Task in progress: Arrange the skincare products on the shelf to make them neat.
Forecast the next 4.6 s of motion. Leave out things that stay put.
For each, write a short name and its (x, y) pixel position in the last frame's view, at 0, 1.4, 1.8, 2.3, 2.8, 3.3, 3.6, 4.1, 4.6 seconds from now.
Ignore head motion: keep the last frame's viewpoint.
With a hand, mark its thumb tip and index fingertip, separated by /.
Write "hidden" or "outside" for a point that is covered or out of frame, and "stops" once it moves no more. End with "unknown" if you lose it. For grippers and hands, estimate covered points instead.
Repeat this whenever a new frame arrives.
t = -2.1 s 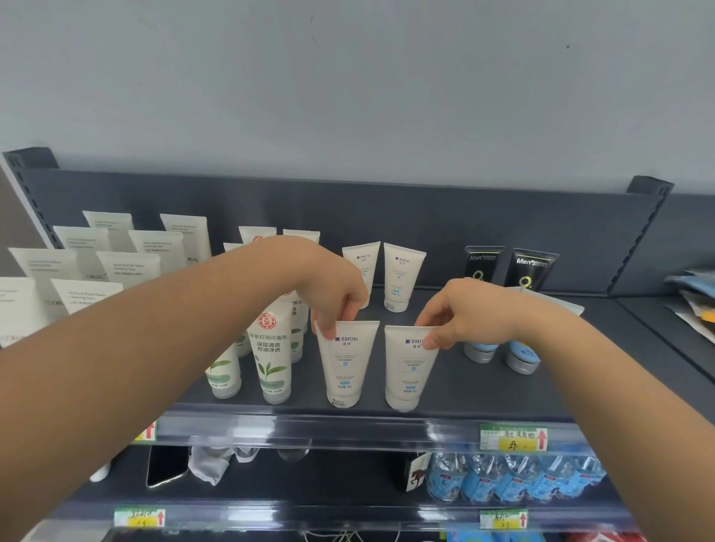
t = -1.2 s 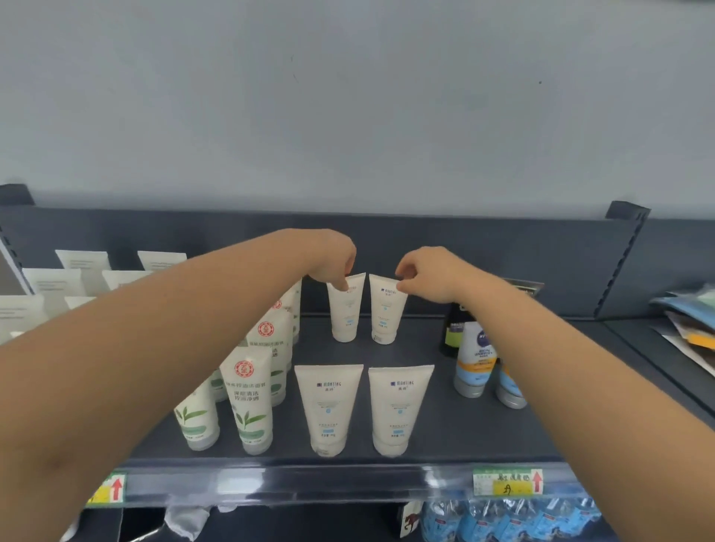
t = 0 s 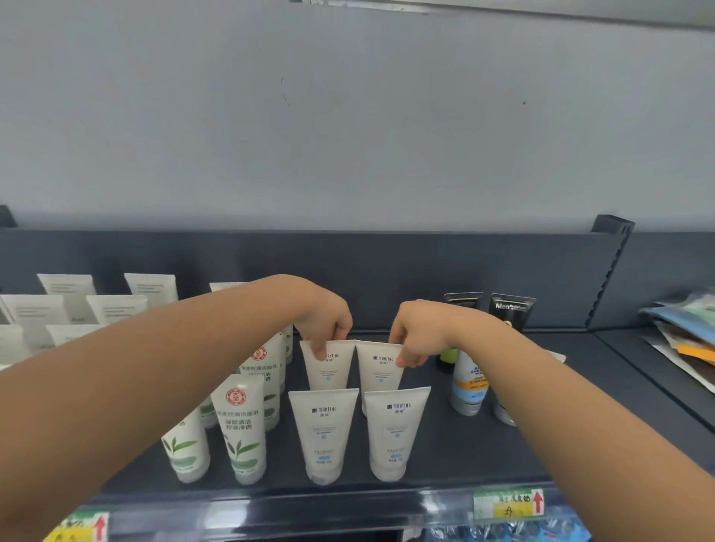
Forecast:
white, orange and blue Nivea tube: (470, 380) (470, 380) (470, 380) (470, 380) (470, 380) (470, 380) (470, 380) (494, 381) (490, 380)
white, orange and blue Nivea tube: (503, 408) (503, 408) (503, 408) (503, 408) (503, 408) (503, 408) (503, 408) (605, 403) (592, 396)
left hand: (323, 356)/(331, 344) (320, 377)/(330, 362) (319, 376)/(333, 361) (317, 378)/(332, 363) (325, 368)/(336, 351) (369, 325)/(358, 312) (447, 325)/(437, 300) (492, 361)/(472, 319) (468, 348)/(472, 350)
right hand: (401, 360)/(393, 357) (412, 374)/(400, 370) (416, 376)/(403, 373) (413, 377)/(400, 369) (408, 375)/(391, 357) (444, 329)/(427, 310) (490, 338)/(474, 318) (542, 357)/(531, 330) (554, 360)/(550, 363)

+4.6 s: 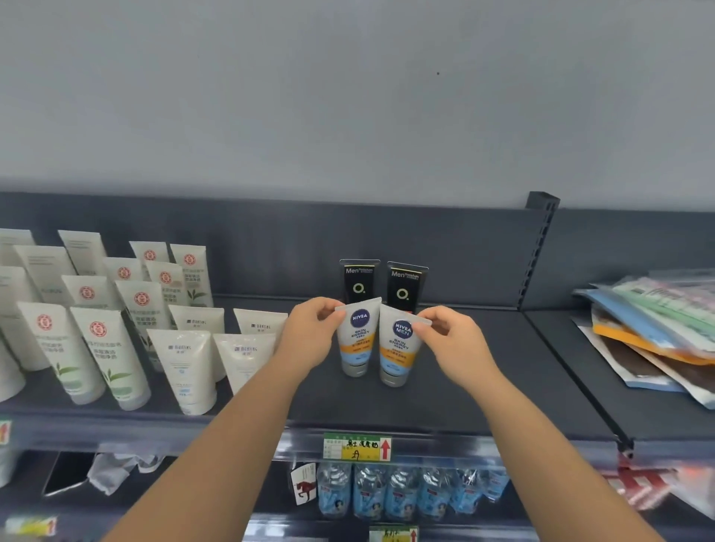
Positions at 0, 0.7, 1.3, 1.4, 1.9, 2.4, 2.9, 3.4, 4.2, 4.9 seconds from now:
white, orange and blue Nivea tube: (357, 338) (358, 363) (354, 374) stops
white, orange and blue Nivea tube: (400, 345) (407, 375) (415, 381) (415, 381) (417, 383) (418, 377) stops
black and green tube with purple label: (359, 285) (359, 285) (359, 285) (359, 285) (359, 285) (359, 285) (360, 303) (359, 321) (356, 323) (356, 317)
black and green tube with red label: (404, 291) (404, 291) (404, 291) (404, 291) (404, 291) (404, 291) (408, 307) (418, 326) (422, 328) (424, 323)
left hand: (339, 307)/(345, 310) (334, 326)/(343, 326) (329, 337)/(338, 335) (330, 338)/(339, 336) (342, 337)/(338, 325) (363, 272)/(362, 241) (361, 277)/(363, 278) (360, 298)/(366, 300) (356, 309)/(364, 310) (334, 273)/(341, 264)
right hand: (417, 322)/(414, 324) (435, 345)/(429, 347) (437, 350)/(432, 351) (438, 351)/(432, 351) (437, 348)/(432, 349) (420, 270)/(421, 251) (421, 282)/(417, 282) (429, 306)/(424, 308) (434, 316)/(427, 316) (431, 287)/(416, 269)

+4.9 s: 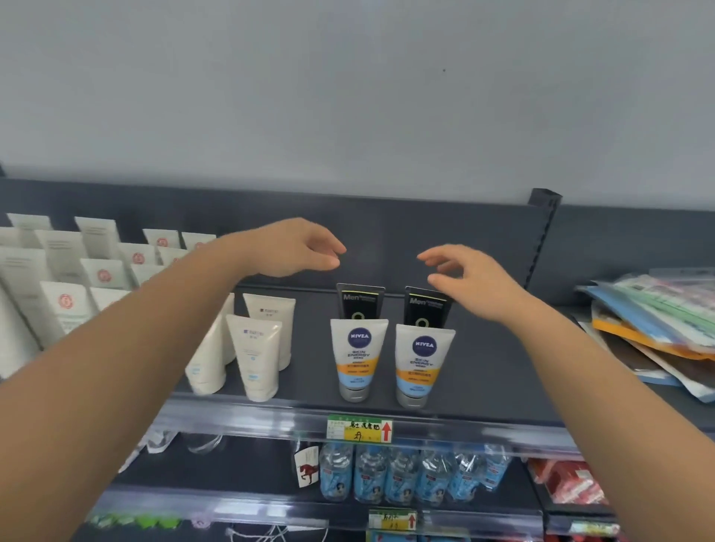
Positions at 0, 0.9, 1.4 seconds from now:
white tube with blue print: (257, 358) (226, 359) (219, 361)
left hand: (339, 260)/(345, 252) (246, 324)/(252, 318) (247, 329)/(256, 314)
right hand: (432, 276)/(418, 258) (268, 321)/(273, 328) (273, 323)/(277, 326)

